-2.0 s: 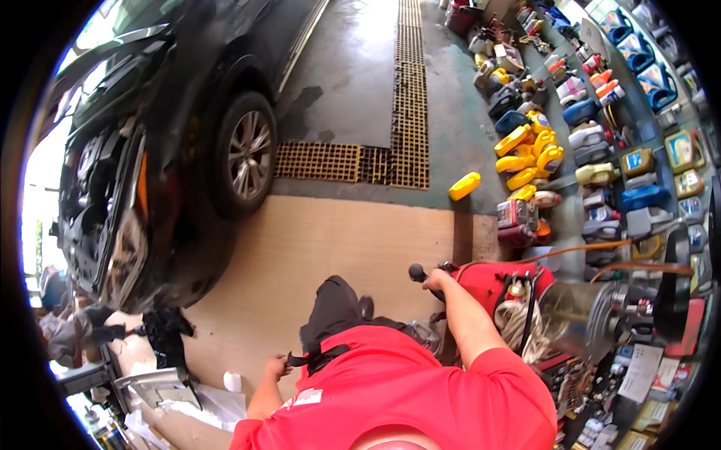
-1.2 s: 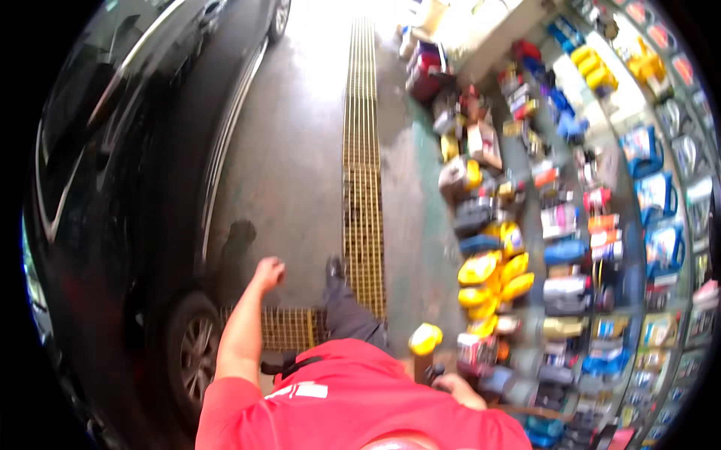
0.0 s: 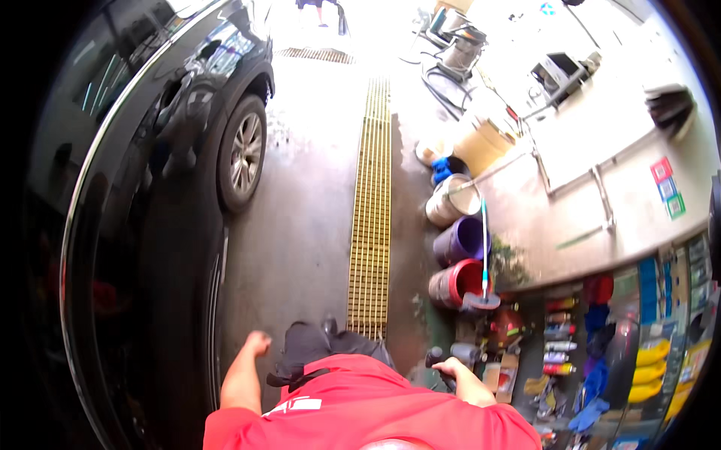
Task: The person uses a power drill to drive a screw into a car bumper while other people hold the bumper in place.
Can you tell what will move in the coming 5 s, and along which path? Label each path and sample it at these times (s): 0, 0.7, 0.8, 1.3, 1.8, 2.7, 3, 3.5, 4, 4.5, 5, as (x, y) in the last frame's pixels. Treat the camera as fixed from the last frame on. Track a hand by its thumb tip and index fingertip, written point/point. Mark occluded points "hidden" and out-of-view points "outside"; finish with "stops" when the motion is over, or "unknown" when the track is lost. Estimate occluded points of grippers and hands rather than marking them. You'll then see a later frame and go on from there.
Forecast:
black cordless power drill: (437, 360) (437, 209) (437, 181) (432, 93) (421, 21) outside outside outside outside (343, 8) (339, 15)
small metal screw: hidden hidden hidden hidden hidden outside outside outside outside (342, 9) (338, 11)
left hand: (270, 341)/(266, 346) (321, 113)/(318, 116) (332, 96)/(330, 99) (323, 107)/(323, 108) (357, 29)/(357, 31) outside outside outside outside (343, 9)/(341, 9) (339, 11)/(337, 11)
right hand: (431, 368)/(439, 372) (433, 206)/(438, 216) (431, 190)/(436, 200) (429, 91)/(433, 96) (418, 22)/(418, 24) outside outside outside outside (344, 7)/(341, 8) (340, 16)/(336, 15)

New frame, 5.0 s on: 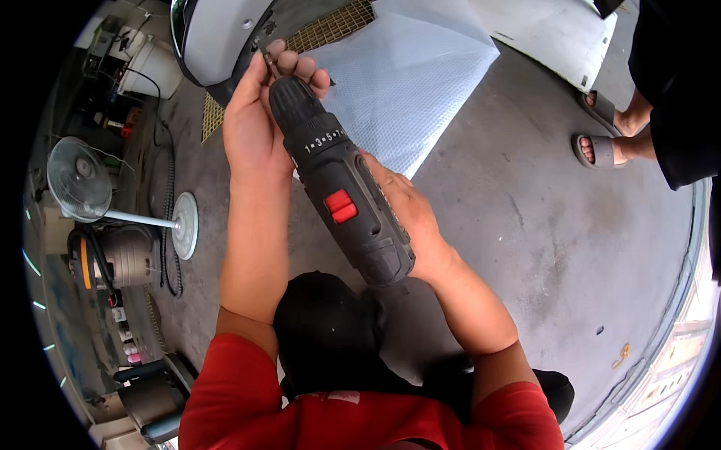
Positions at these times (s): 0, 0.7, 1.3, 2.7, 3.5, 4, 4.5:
black cordless power drill: (341, 189) (344, 161) (350, 129) (370, 120) (366, 138) (341, 138) (346, 139)
small metal screw: (268, 57) (251, 42) hidden hidden hidden hidden hidden
left hand: (250, 59)/(275, 48) (243, 58)/(268, 37) (267, 47)/(291, 34) (232, 24)/(272, 20) (231, 27)/(293, 18) (221, 41)/(276, 22) (228, 36)/(290, 16)
right hand: (353, 233)/(362, 153) (335, 214)/(337, 146) (324, 200)/(333, 139) (339, 192)/(352, 143) (312, 208)/(322, 137) (316, 214)/(325, 131) (314, 218)/(327, 127)

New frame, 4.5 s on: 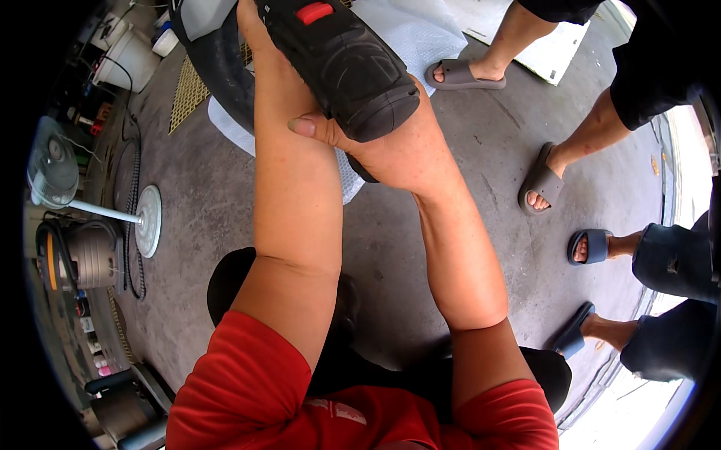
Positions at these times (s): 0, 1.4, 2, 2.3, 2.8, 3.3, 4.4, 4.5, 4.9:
black cordless power drill: (341, 62) (348, 51) (345, 48) (379, 32) (370, 37) (346, 47) (358, 36) (365, 34) (357, 38)
right hand: (298, 142)/(321, 55) (286, 130)/(308, 58) (292, 132)/(310, 59) (316, 94)/(342, 40) (315, 95)/(342, 38) (291, 126)/(313, 62) (294, 108)/(318, 49) (297, 107)/(321, 49) (300, 110)/(320, 39)

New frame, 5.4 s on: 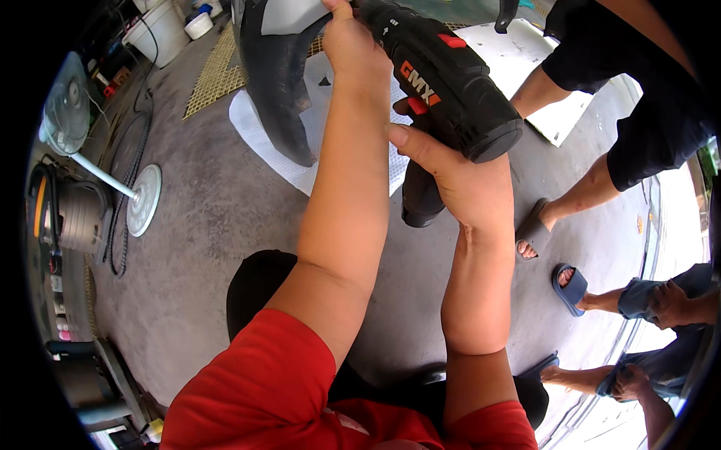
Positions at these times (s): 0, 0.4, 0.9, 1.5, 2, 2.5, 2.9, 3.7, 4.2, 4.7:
right hand: (386, 138)/(412, 78) (387, 139)/(414, 76) (386, 136)/(412, 80) (388, 132)/(412, 83) (388, 137)/(411, 81) (388, 136)/(412, 82) (382, 141)/(419, 63) (390, 127)/(410, 71) (387, 124)/(407, 63) (387, 122)/(407, 63)

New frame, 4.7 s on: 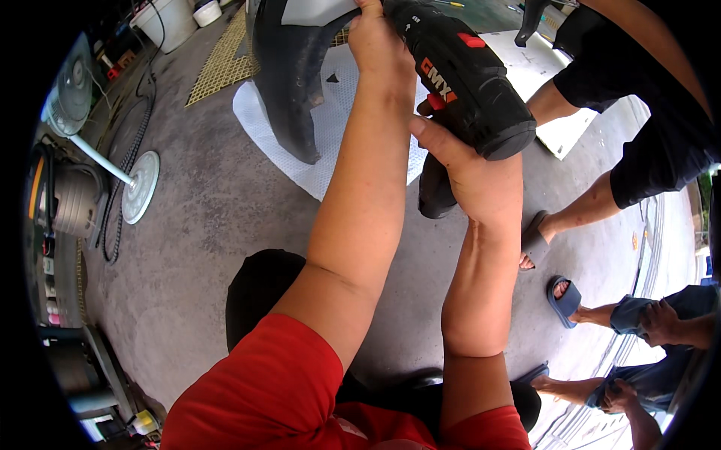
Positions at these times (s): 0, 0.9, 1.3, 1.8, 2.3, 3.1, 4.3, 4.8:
black cordless power drill: (467, 83) (590, 176) (575, 174) (516, 212) (521, 329) hidden hidden (701, 170)
left hand: outside/(421, 5) (414, 63)/(430, 60) (474, 96)/(478, 88) (477, 159)/(484, 158) (404, 369)/(407, 374) (427, 443)/(421, 444) (696, 188)/(696, 194) (679, 236)/(674, 239)
right hand: (409, 127)/(434, 68) (528, 214)/(561, 166) (541, 215)/(563, 175) (516, 244)/(523, 216) (497, 369)/(504, 341) unknown

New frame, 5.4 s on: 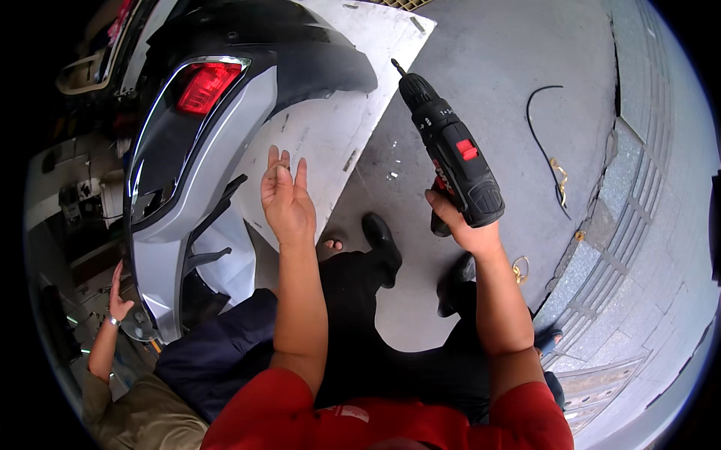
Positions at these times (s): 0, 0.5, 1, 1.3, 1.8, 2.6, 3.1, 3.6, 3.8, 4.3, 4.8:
black cordless power drill: (456, 157) (377, 128) (352, 167) (352, 167) (352, 170) (331, 177) (329, 175) (329, 168) (327, 172) (345, 160) (343, 174)
small metal screw: hidden (248, 133) (259, 138) (256, 139) (257, 141) (237, 124) hidden hidden hidden hidden hidden
left hand: (281, 174)/(284, 166) (245, 138)/(248, 130) (251, 144)/(257, 132) (249, 147)/(255, 132) (248, 145)/(256, 139) (228, 135)/(239, 124) (212, 143)/(232, 125) (210, 141)/(229, 123) (209, 144)/(233, 123) (222, 133)/(242, 100) (233, 121)/(238, 108)
right hand: (429, 199)/(437, 181) (382, 158)/(379, 144) (361, 187)/(355, 170) (364, 189)/(355, 172) (359, 205)/(344, 185) (336, 199)/(336, 191) (335, 200)/(333, 191) (336, 197)/(332, 186) (337, 201)/(334, 183) (339, 197)/(336, 181) (344, 200)/(341, 157)

